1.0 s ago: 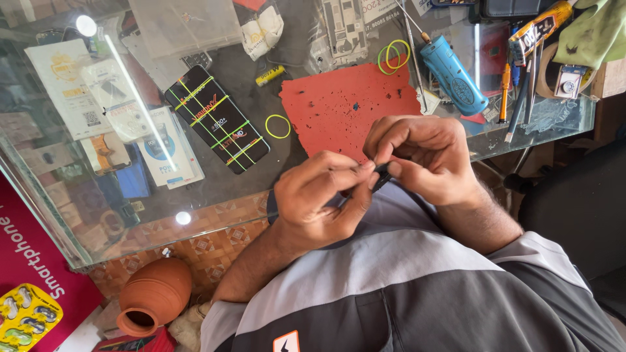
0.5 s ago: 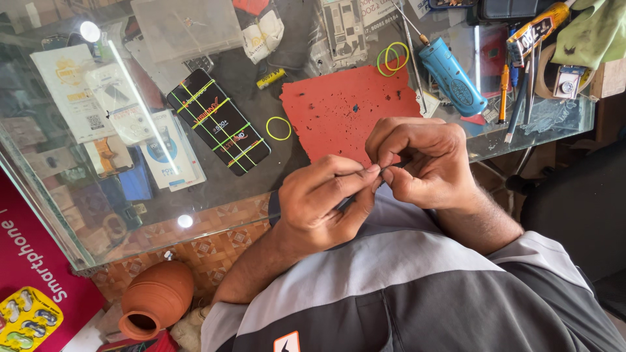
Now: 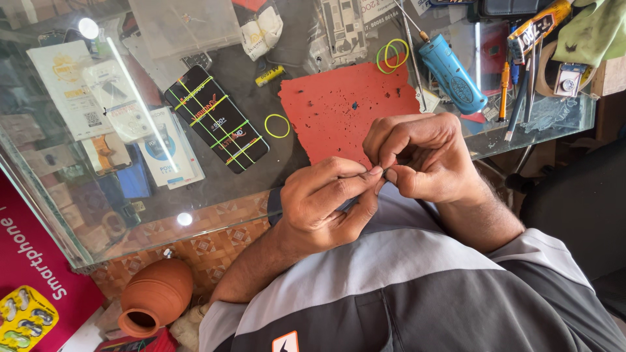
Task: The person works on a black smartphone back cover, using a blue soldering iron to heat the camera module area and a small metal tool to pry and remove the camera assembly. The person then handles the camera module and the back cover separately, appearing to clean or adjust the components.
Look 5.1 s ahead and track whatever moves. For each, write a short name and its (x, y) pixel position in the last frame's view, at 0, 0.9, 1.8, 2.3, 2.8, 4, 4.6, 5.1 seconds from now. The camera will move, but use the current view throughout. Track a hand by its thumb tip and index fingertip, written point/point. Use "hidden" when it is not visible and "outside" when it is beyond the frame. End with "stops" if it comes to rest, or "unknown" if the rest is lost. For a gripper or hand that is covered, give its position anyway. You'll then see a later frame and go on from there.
black smartphone back cover: (381, 180) (382, 180) (370, 175) (378, 184) (372, 188) (401, 194) (405, 188) (398, 85)
left hand: (375, 183)/(374, 172) (373, 184)/(373, 174) (363, 168)/(358, 165) (372, 175)/(368, 170) (339, 155)/(331, 144) (327, 188)/(322, 187) (337, 184)/(333, 179) (340, 147)/(347, 146)
right hand: (390, 173)/(393, 173) (392, 169)/(390, 172) (374, 153)/(378, 147) (383, 152)/(385, 154) (382, 161)/(378, 124) (373, 187)/(366, 179) (379, 179)/(370, 173) (373, 148)/(359, 131)

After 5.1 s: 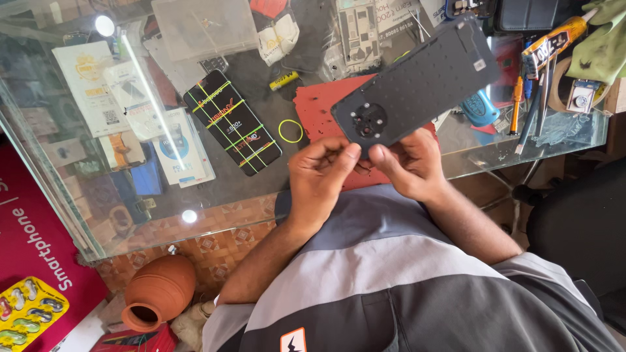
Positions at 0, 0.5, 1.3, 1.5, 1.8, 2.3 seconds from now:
black smartphone back cover: (413, 90) (424, 117) (431, 100) (422, 126) (417, 117) (424, 106)
left hand: (353, 149)/(359, 148) (360, 157)/(357, 159) (356, 160)/(354, 160) (356, 158)/(348, 161) stops
right hand: (385, 152)/(371, 134) (372, 150)/(371, 140) (375, 148)/(371, 143) (372, 155)/(369, 145) stops

